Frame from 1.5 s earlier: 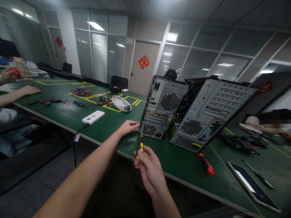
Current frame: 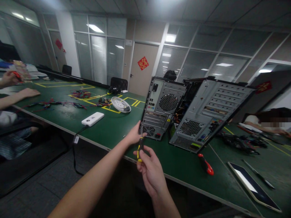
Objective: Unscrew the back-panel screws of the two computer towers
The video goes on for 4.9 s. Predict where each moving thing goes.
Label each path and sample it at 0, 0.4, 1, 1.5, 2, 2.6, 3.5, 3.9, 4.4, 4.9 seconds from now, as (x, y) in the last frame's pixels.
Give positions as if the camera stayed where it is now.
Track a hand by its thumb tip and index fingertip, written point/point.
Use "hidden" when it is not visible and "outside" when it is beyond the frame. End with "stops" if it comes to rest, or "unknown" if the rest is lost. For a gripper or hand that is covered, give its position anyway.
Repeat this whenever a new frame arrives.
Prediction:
right hand: (140, 149)/(140, 146) (135, 153)/(140, 147) (137, 153)/(140, 147) (135, 154)/(140, 147) (134, 152)/(138, 147) (136, 152)/(140, 148) (133, 153)/(138, 147) (136, 152)/(140, 147) stops

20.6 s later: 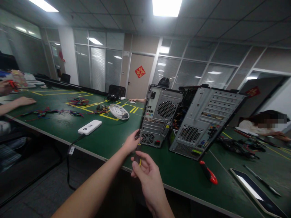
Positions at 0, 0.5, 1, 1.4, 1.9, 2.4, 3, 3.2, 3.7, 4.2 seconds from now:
yellow and black screwdriver: (138, 154) (138, 156) (141, 153) (141, 151) (142, 151) (143, 152) (143, 152) (143, 152) stops
right hand: (132, 160)/(135, 152) (135, 160)/(137, 154) (137, 159)/(136, 151) (139, 153)/(139, 151) (140, 151)/(139, 150) (142, 148)/(139, 149) (140, 152)/(141, 150) (140, 152)/(140, 151) (138, 150)/(139, 150) (134, 153)/(139, 155)

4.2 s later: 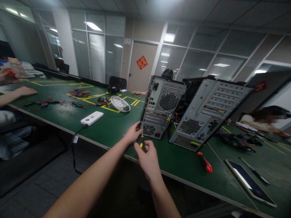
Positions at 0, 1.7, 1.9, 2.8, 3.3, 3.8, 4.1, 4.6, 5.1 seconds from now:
yellow and black screwdriver: (142, 143) (142, 142) (143, 142) (143, 142) (143, 142) (142, 143) (146, 144) (155, 165) (161, 168)
left hand: (142, 130)/(142, 122) (142, 130)/(142, 122) (142, 129)/(142, 122) (143, 130)/(142, 122) (143, 130)/(142, 122) (143, 129)/(142, 122) (143, 130)/(142, 121) (125, 125)/(126, 125) (124, 134)/(124, 136)
right hand: (135, 143)/(140, 145) (141, 141)/(140, 143) (143, 139)/(140, 141) (141, 144)/(140, 142) (141, 142)/(139, 142) (141, 138)/(139, 140) (143, 143)/(143, 144) (152, 172)/(151, 171) (158, 175)/(157, 172)

